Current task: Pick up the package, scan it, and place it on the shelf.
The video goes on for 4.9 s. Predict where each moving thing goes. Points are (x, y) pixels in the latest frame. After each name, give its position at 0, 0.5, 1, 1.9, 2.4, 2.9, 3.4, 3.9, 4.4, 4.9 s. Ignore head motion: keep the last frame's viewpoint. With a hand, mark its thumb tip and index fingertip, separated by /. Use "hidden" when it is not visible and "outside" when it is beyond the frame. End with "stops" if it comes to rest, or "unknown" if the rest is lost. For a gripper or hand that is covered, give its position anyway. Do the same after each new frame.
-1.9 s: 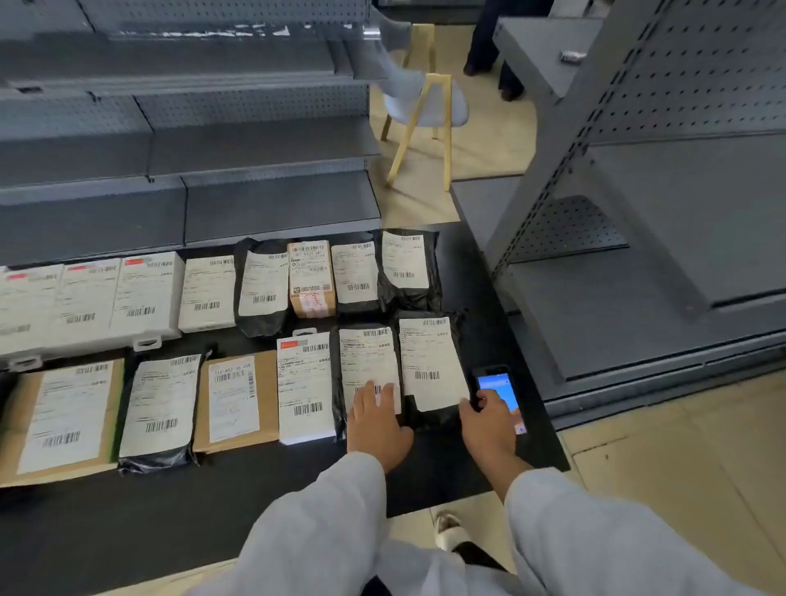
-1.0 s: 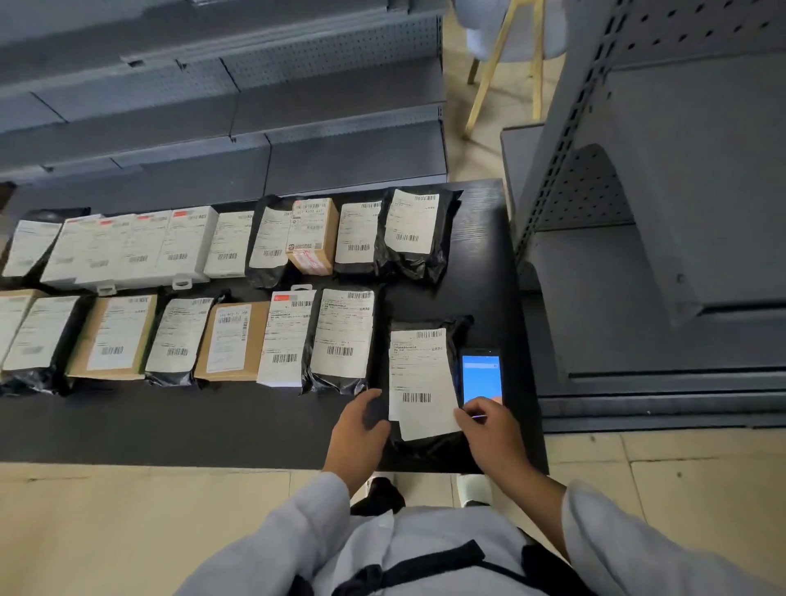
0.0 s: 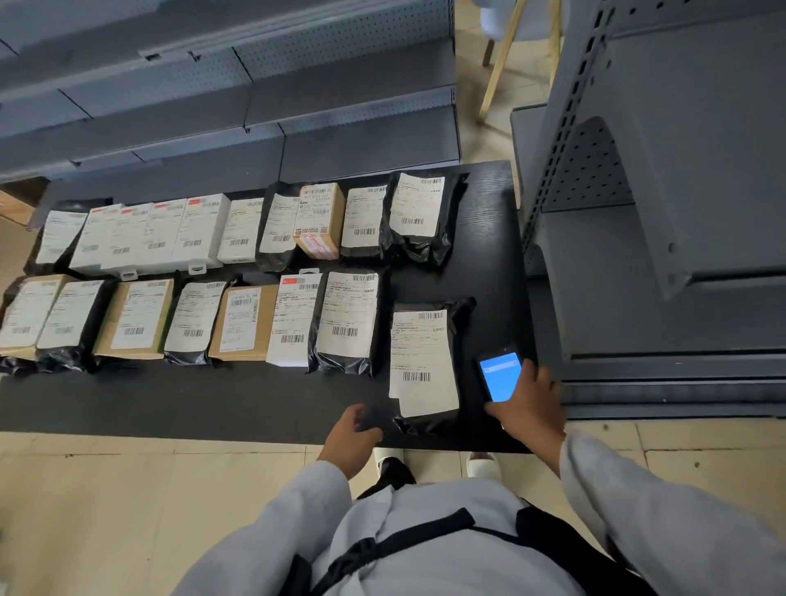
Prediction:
black plastic mailer with white label: (425, 365) (425, 365) (425, 365) (424, 363) (435, 379) (429, 391) (420, 396) (408, 399) (410, 376) (475, 210)
black handheld barcode scanner: (501, 377) (500, 378) (522, 383) (461, 472) (437, 496) (439, 530) (428, 508) (403, 462) (408, 449) (491, 379)
left hand: (377, 433)/(365, 407) (384, 443)/(368, 414) (378, 418)/(366, 397) (410, 406)/(396, 368) (404, 410)/(408, 374) (393, 418)/(402, 384) (385, 420)/(391, 384) (370, 427)/(381, 392) (364, 396)/(372, 378) (387, 285)/(396, 237)
right hand: (486, 405)/(525, 365) (483, 396)/(521, 360) (537, 379)/(502, 358) (417, 447)/(448, 439) (399, 471)/(438, 451) (395, 505)/(443, 489) (394, 475)/(440, 472) (386, 437)/(413, 434) (390, 430)/(430, 409) (445, 395)/(533, 283)

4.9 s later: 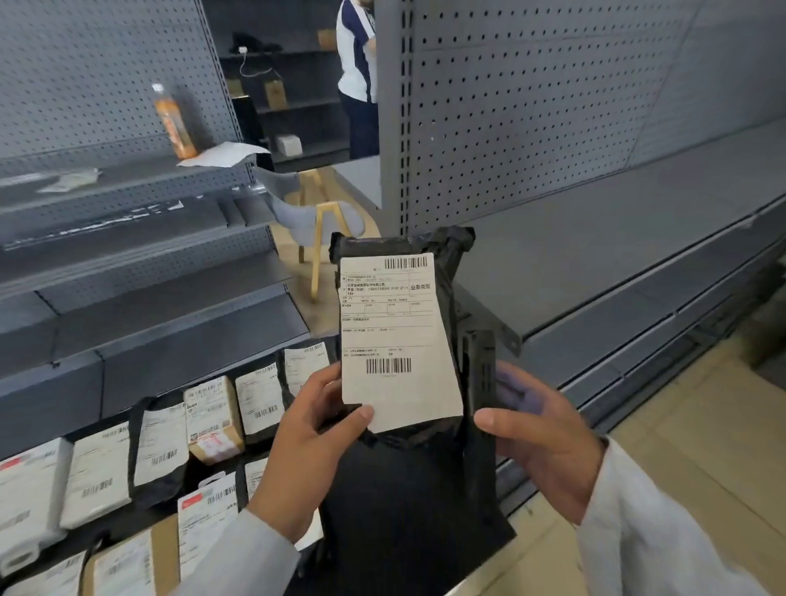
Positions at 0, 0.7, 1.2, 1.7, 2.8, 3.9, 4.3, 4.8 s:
black plastic mailer with white label: (400, 340) (523, 246) (532, 263) (527, 261) (510, 260) stops
black plastic mailer with white label: (260, 482) (260, 482) (260, 482) (260, 482) (260, 482) (333, 494) (346, 499) (342, 488)
black handheld barcode scanner: (480, 424) (620, 274) (626, 275) (629, 276) (493, 449) (421, 503) (409, 532) (387, 582)
left hand: (370, 410)/(365, 371) (524, 281)/(511, 259) (541, 283)/(527, 272) (539, 274)/(514, 267) (383, 584)/(368, 557) (358, 530)/(330, 473) (354, 531)/(318, 486) (333, 544)/(297, 524)
right hand: (472, 432)/(461, 366) (620, 267)/(589, 238) (620, 265)/(604, 246) (624, 263)/(608, 250) (480, 441)/(457, 418) (393, 483)/(418, 467) (375, 513)/(407, 500) (346, 564)/(372, 566)

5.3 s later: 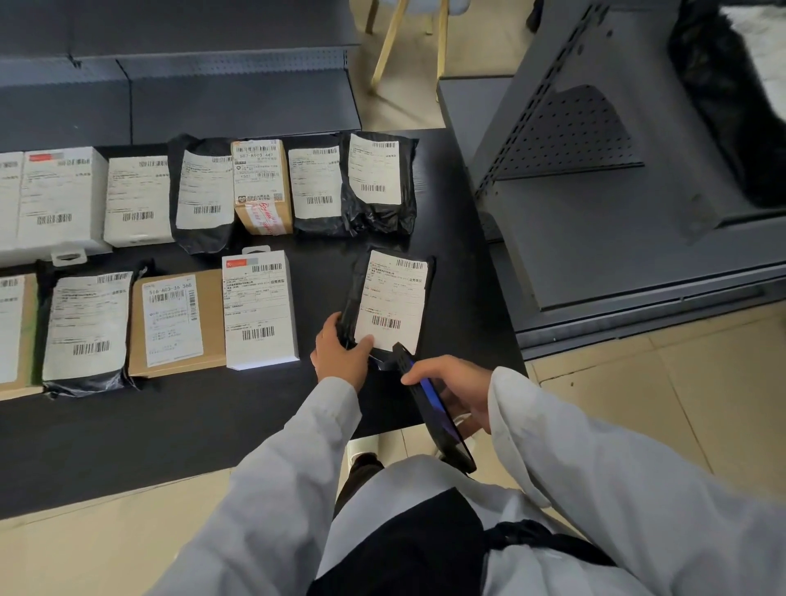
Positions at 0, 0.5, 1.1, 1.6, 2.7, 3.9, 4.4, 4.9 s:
black plastic mailer with white label: (392, 304) (391, 321) (396, 347) (527, 246) outside outside outside outside
black handheld barcode scanner: (434, 408) (445, 365) (437, 357) (624, 319) outside outside outside outside
left hand: (371, 337)/(340, 315) (368, 360)/(350, 331) (373, 357)/(371, 343) (461, 288)/(467, 229) outside outside outside (709, 364)/(699, 328)
right hand: (404, 379)/(418, 391) (429, 344)/(443, 344) (422, 344)/(428, 340) (634, 319)/(608, 248) outside outside outside outside

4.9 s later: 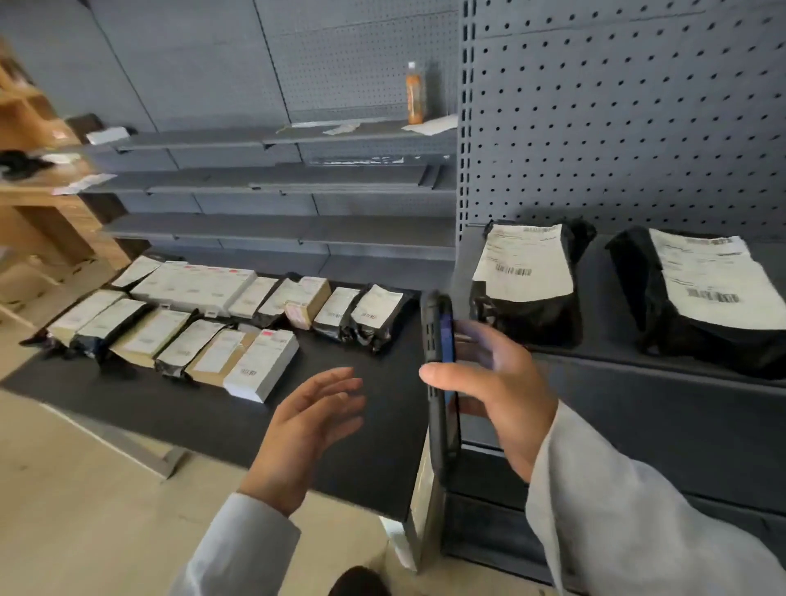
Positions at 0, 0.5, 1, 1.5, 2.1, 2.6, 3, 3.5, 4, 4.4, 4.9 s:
black handheld barcode scanner: (440, 386) (302, 392) (292, 389) (309, 386) (331, 416) (306, 417) (277, 429) (281, 442) (276, 455) (281, 441) (278, 449)
white box with red mark and hang tab: (260, 364) (260, 364) (264, 357) (289, 371) (313, 399) (318, 402) (322, 404) (321, 403) (322, 404) (297, 417) (306, 426)
left hand: (349, 400)/(354, 374) (236, 393)/(242, 386) (262, 361)/(251, 348) (294, 392)/(285, 360) (274, 427)/(283, 411) (290, 389)/(297, 379) (301, 393)/(318, 375) (300, 393)/(319, 368) (301, 391)/(318, 368) (288, 396)/(312, 381) (276, 415)/(301, 405)
right hand: (421, 374)/(427, 329) (290, 378)/(306, 373) (280, 369)/(306, 374) (304, 367)/(322, 374) (329, 389)/(338, 405) (305, 392)/(315, 411) (260, 412)/(298, 415) (263, 438)/(303, 438) (256, 452)/(295, 450) (278, 421)/(303, 435) (279, 423)/(305, 442)

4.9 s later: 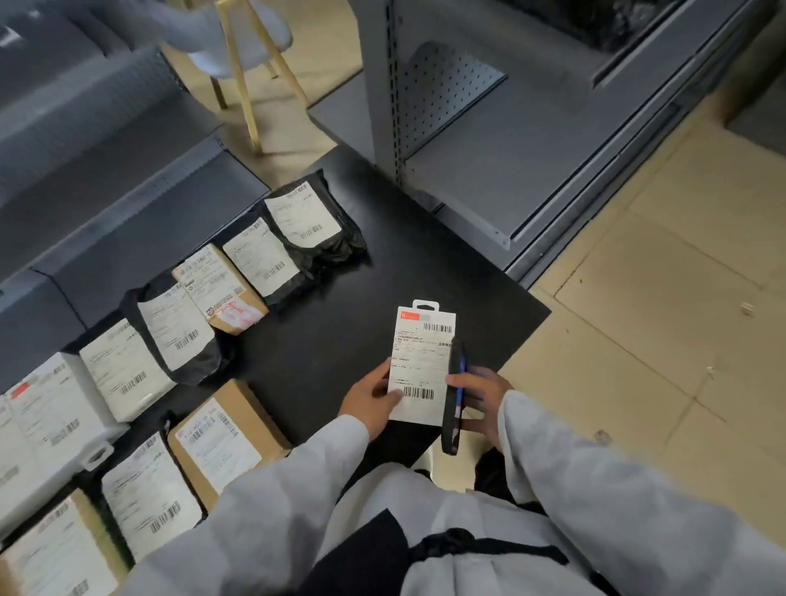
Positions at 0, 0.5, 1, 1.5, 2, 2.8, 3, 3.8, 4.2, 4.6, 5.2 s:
black handheld barcode scanner: (454, 396) (723, 362) outside outside outside outside outside outside outside outside outside
white box with red mark and hang tab: (421, 365) (657, 293) outside outside outside outside outside outside stops
left hand: (399, 390)/(399, 358) (592, 329)/(611, 278) outside outside outside outside outside outside outside outside outside
right hand: (435, 379)/(449, 368) (740, 343)/(703, 322) outside outside outside outside outside outside outside outside outside

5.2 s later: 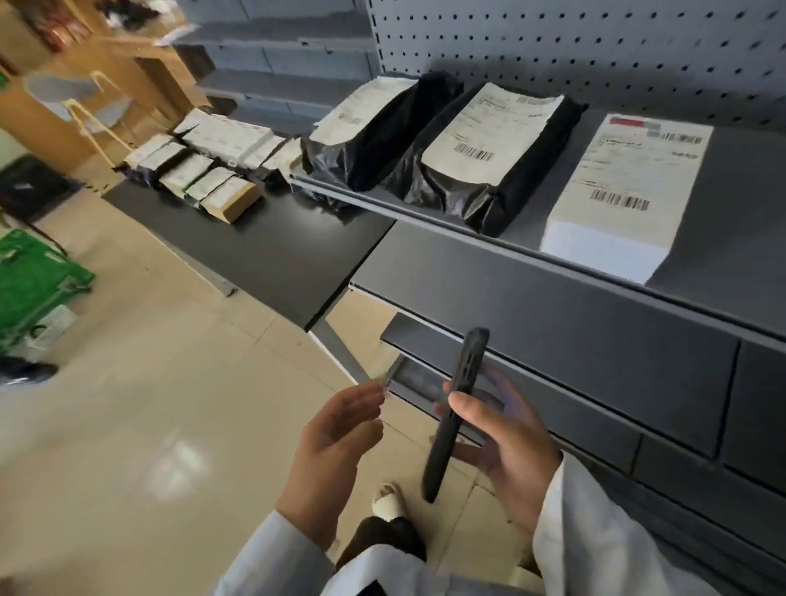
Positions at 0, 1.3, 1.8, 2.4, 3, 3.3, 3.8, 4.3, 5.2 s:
black handheld barcode scanner: (454, 414) (182, 216) (215, 183) (195, 162) (225, 192) (213, 207) (181, 196) (181, 215) (175, 216)
small flat brown cardboard box: (230, 198) (230, 198) (230, 198) (236, 198) (260, 232) (259, 233) (249, 225) (247, 232) (241, 231)
left hand: (375, 432)/(384, 394) (121, 252)/(133, 247) (192, 216)/(194, 207) (229, 203)/(225, 181) (241, 241)/(256, 209) (237, 245)/(250, 211) (219, 230)/(248, 196) (220, 229)/(256, 205) (211, 232)/(245, 203)
right hand: (452, 409)/(456, 361) (173, 201)/(188, 205) (209, 171)/(223, 177) (194, 153)/(205, 157) (225, 175)/(236, 189) (215, 189)/(220, 204) (183, 173)/(187, 202) (186, 194)/(189, 221) (181, 197)/(184, 218)

